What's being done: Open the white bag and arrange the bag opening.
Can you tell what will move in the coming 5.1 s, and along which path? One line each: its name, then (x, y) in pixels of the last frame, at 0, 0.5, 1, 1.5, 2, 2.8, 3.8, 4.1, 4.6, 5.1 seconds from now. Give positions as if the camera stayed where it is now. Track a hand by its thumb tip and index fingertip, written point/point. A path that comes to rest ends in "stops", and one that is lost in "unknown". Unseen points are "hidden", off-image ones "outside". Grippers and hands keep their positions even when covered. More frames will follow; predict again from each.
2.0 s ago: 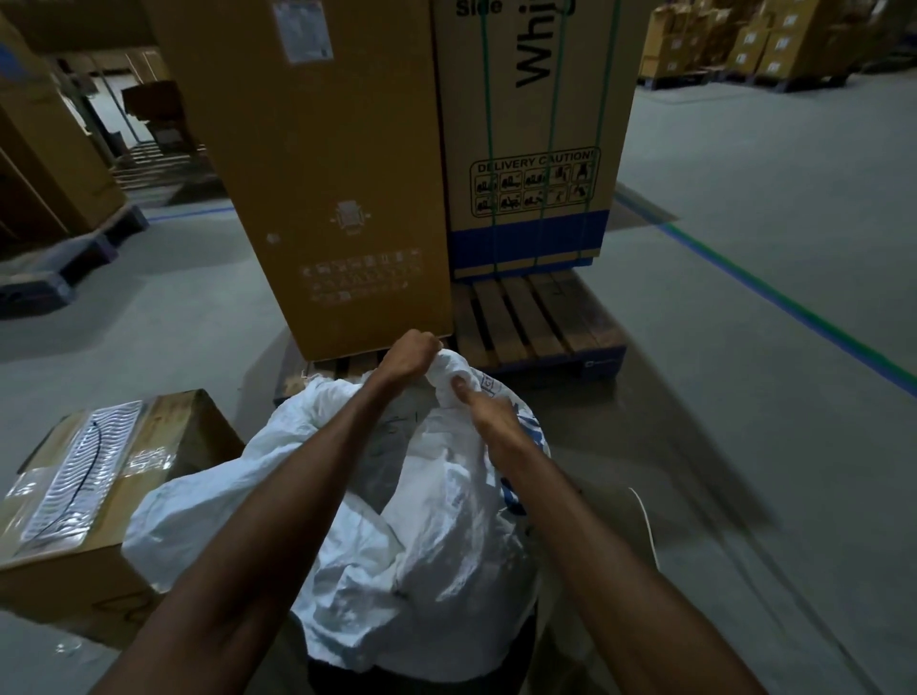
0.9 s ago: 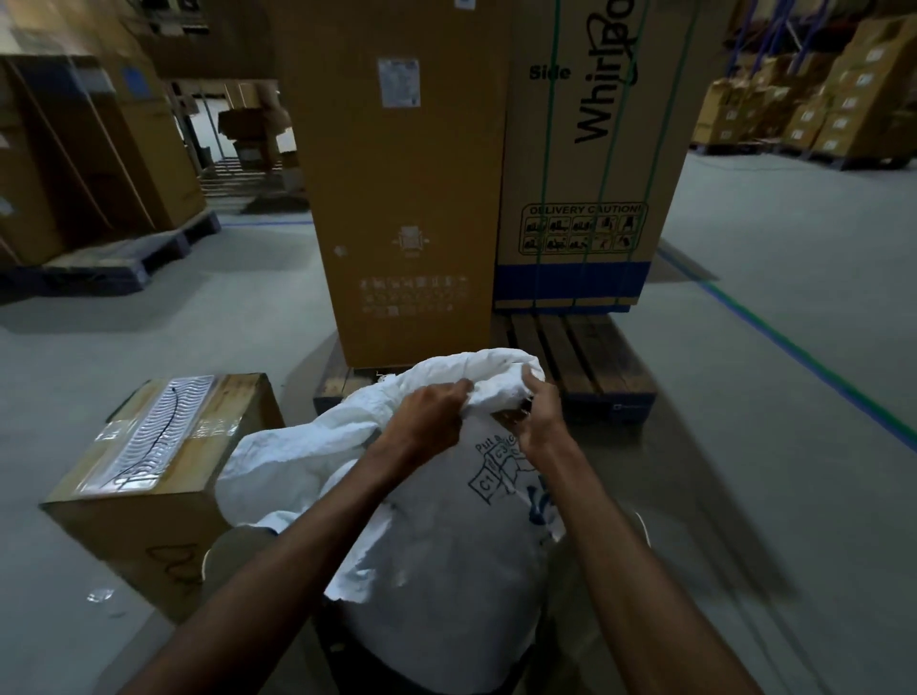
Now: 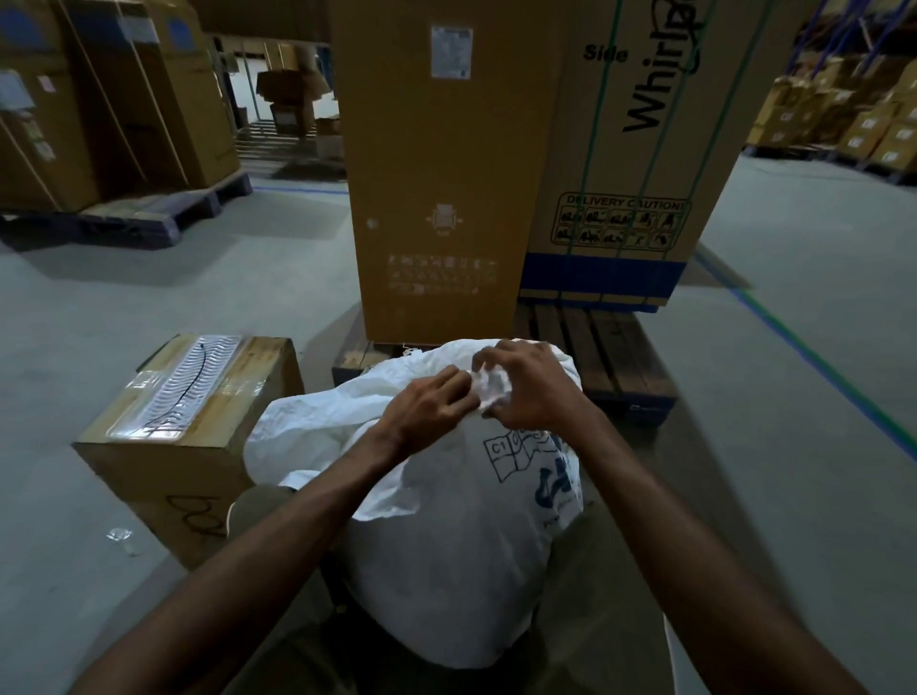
white woven sack: (444, 494) (440, 493) (435, 487) (433, 485) (433, 485) (435, 487) (435, 477) (430, 469) stops
left hand: (456, 394)/(469, 396) (430, 435)/(435, 393) (424, 415)/(441, 396) (405, 424)/(409, 401) (404, 456)/(421, 413) (405, 465)/(413, 455) (368, 436)/(397, 437) (348, 430)/(342, 444) (348, 428)/(375, 430) (339, 433)/(346, 440)
right hand: (484, 412)/(478, 366) (507, 395)/(506, 383) (469, 409)/(469, 393) (450, 435)/(456, 392) (442, 449)/(443, 424) (444, 457)/(444, 437) (400, 494)/(410, 461) (413, 504)/(406, 481) (357, 503)/(382, 463) (367, 507)/(367, 478)

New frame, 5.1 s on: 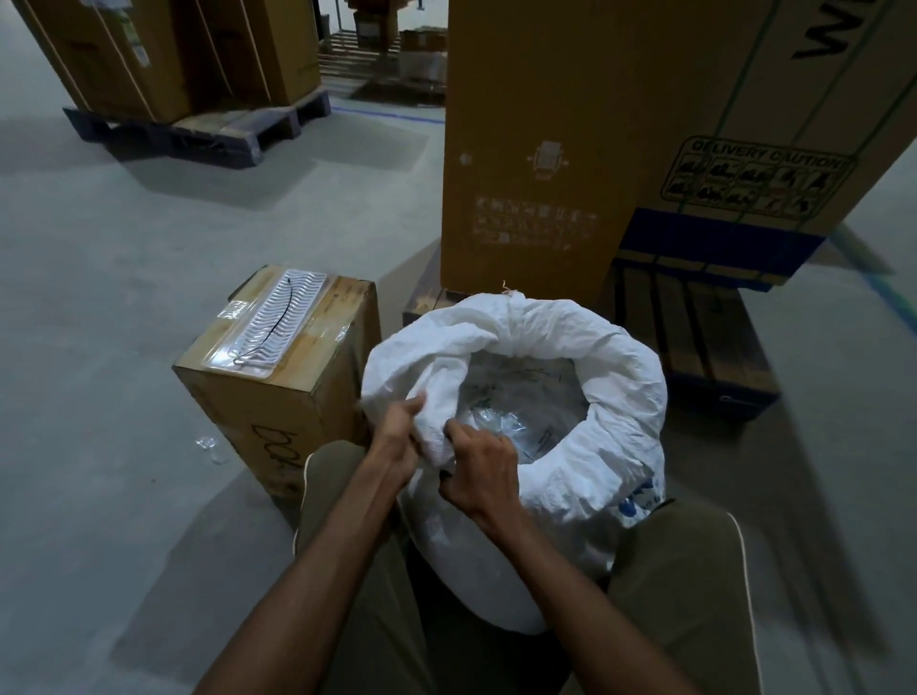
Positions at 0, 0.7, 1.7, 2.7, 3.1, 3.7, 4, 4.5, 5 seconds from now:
white woven sack: (519, 444) (521, 455) (514, 461) (520, 465) (522, 465) (517, 442) stops
left hand: (426, 398)/(431, 404) (434, 382)/(379, 366) (427, 413)/(415, 387) (396, 396)/(391, 387) (387, 402)/(422, 402) (395, 388)/(407, 388) (391, 380)/(406, 389) (465, 363)/(443, 359) (447, 374)/(422, 352)
right hand: (450, 481)/(453, 452) (443, 459)/(445, 438) (454, 288)/(458, 290) (433, 381)/(409, 347) (444, 382)/(398, 347) (443, 367)/(398, 331) (458, 365)/(443, 348) (474, 365)/(455, 334) (473, 368)/(466, 352)

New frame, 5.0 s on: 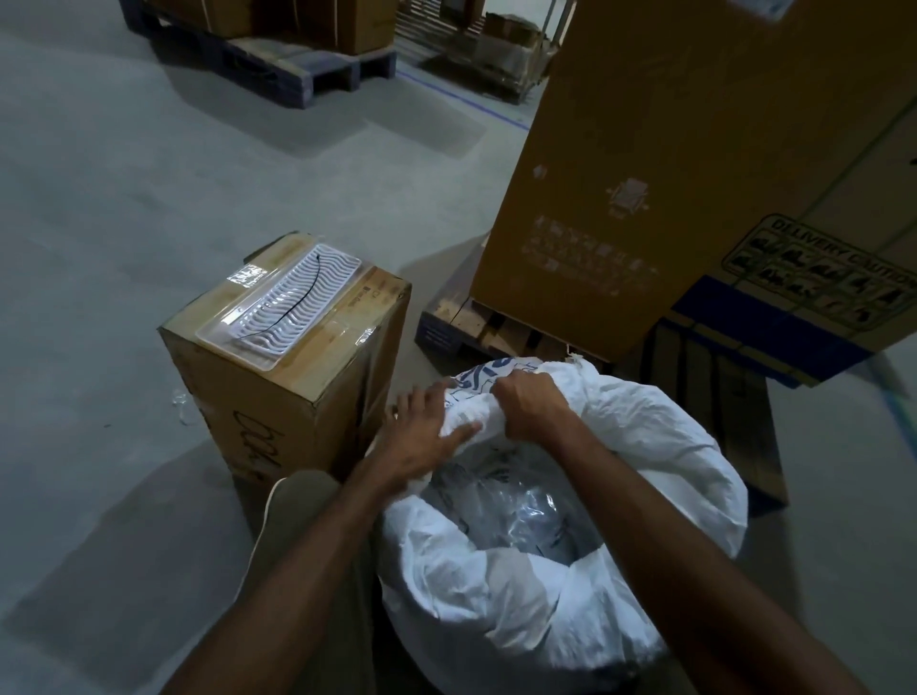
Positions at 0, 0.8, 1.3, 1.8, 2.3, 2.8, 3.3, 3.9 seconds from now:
white woven sack: (545, 530) (541, 519) (537, 514) (541, 507) (542, 510) (526, 513) (552, 526) (556, 532)
left hand: (479, 425)/(453, 386) (484, 397)/(473, 372) (510, 376)/(501, 392) (549, 388)/(542, 376) (575, 399)/(570, 368) (594, 399)/(579, 386) (635, 427)/(603, 422) (683, 453)/(662, 455)
right hand: (506, 420)/(501, 398) (527, 406)/(531, 388) (544, 423)/(543, 353) (569, 421)/(569, 400) (583, 386)/(590, 424) (634, 428)/(636, 446) (679, 439)/(646, 450) (693, 456)/(651, 459)

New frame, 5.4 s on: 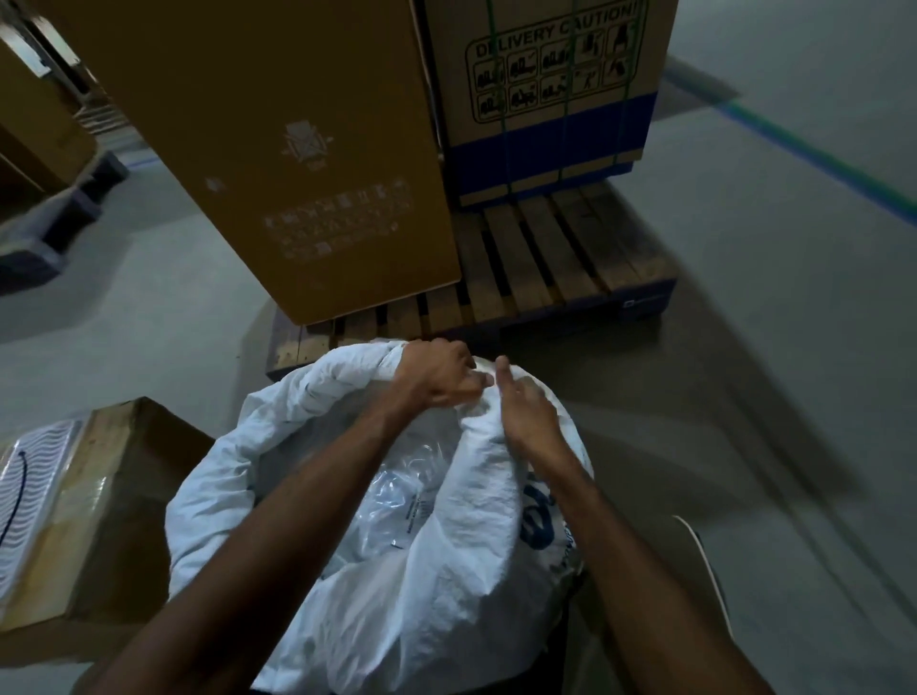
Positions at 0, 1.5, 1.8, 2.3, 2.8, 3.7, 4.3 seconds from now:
white woven sack: (387, 530) (364, 576) (367, 560) (368, 568) (358, 582) stops
left hand: (494, 367)/(464, 376) (501, 575)/(470, 529) (484, 564)/(487, 548) (404, 618)/(399, 588) (383, 630)/(404, 628) (352, 637)/(373, 631) (302, 637)/(300, 619)
right hand: (498, 352)/(494, 392) (510, 452)/(497, 445) (480, 464)/(533, 472) (509, 483)/(497, 491) (464, 622)/(442, 579) (404, 627)/(397, 603) (430, 659)/(403, 651)

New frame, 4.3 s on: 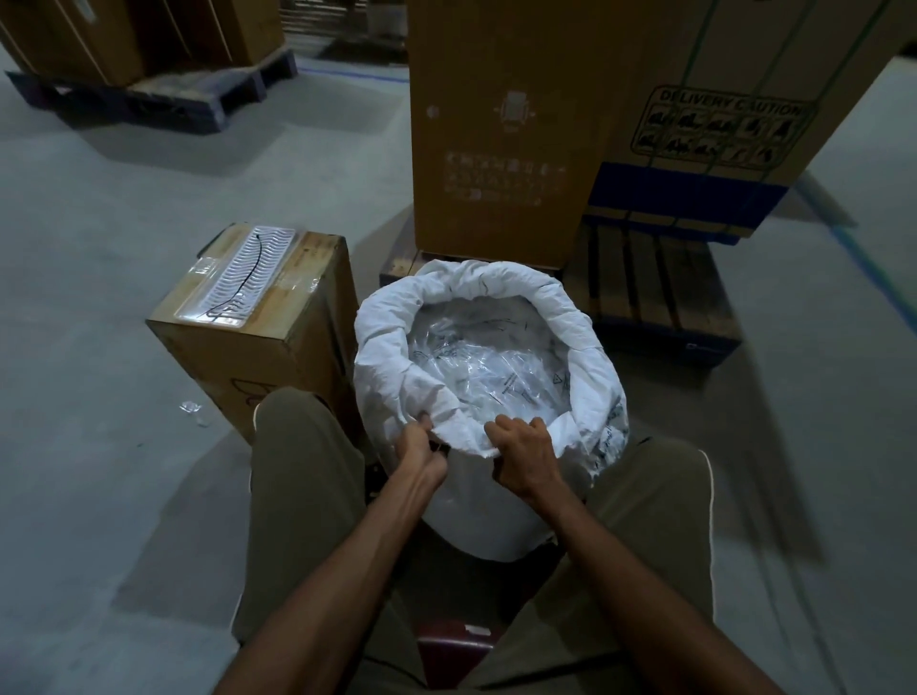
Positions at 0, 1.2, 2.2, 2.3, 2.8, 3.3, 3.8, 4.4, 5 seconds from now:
white woven sack: (487, 401) (486, 395) (485, 392) (486, 391) (480, 388) (476, 388) (474, 379) (483, 366) (479, 373)
left hand: (434, 417)/(432, 408) (389, 411)/(416, 407) (372, 398)/(384, 403) (381, 380)/(385, 378) (354, 364)/(360, 367) (374, 343)/(381, 355) (391, 337)/(388, 331) (410, 311)/(405, 312) (440, 307)/(430, 293)
right hand: (510, 466)/(501, 450) (422, 468)/(444, 426) (414, 449)/(432, 438) (422, 446)/(438, 436) (404, 407)/(428, 418) (390, 343)/(382, 319) (421, 339)/(384, 303) (435, 323)/(414, 295) (455, 315)/(451, 300)

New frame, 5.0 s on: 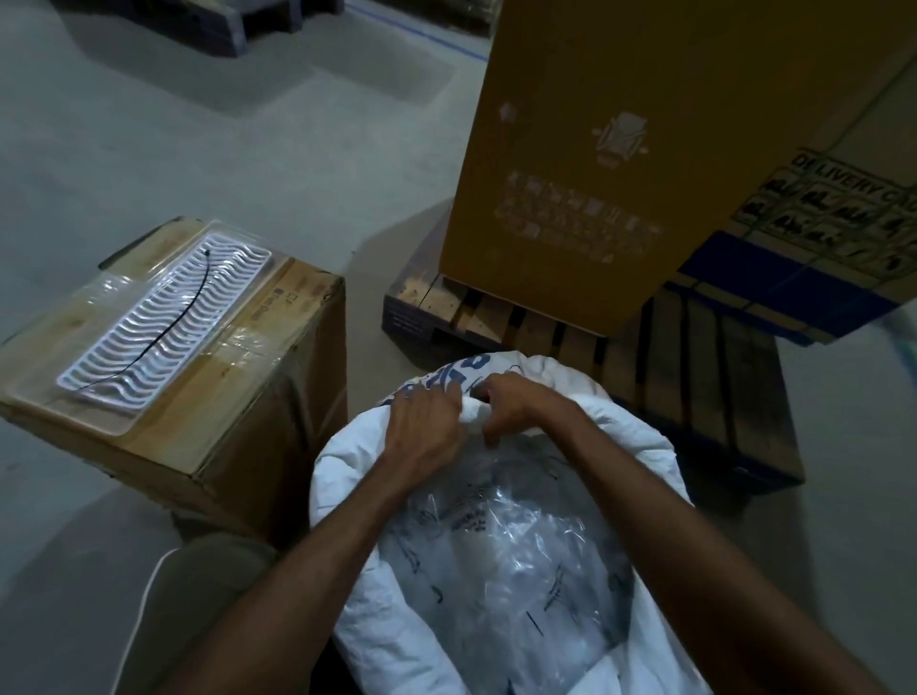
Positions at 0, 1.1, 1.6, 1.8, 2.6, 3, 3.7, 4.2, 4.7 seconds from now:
white woven sack: (502, 545) (504, 548) (504, 550) (504, 553) (520, 563) (514, 565) (519, 568) (544, 604) (502, 620)
left hand: (463, 418)/(451, 386) (513, 419)/(502, 378) (530, 377)/(505, 394) (568, 393)/(558, 359) (649, 462)/(636, 437) (638, 434)/(606, 434) (671, 480)/(645, 477) (710, 636)/(675, 585) outside
right hand: (484, 441)/(480, 406) (539, 388)/(549, 418) (583, 428)/(607, 417) (605, 415)/(602, 429) (653, 466)/(640, 472) (667, 479)/(658, 505) (690, 522)/(676, 543) (712, 576)/(692, 574) (678, 631)/(654, 643)

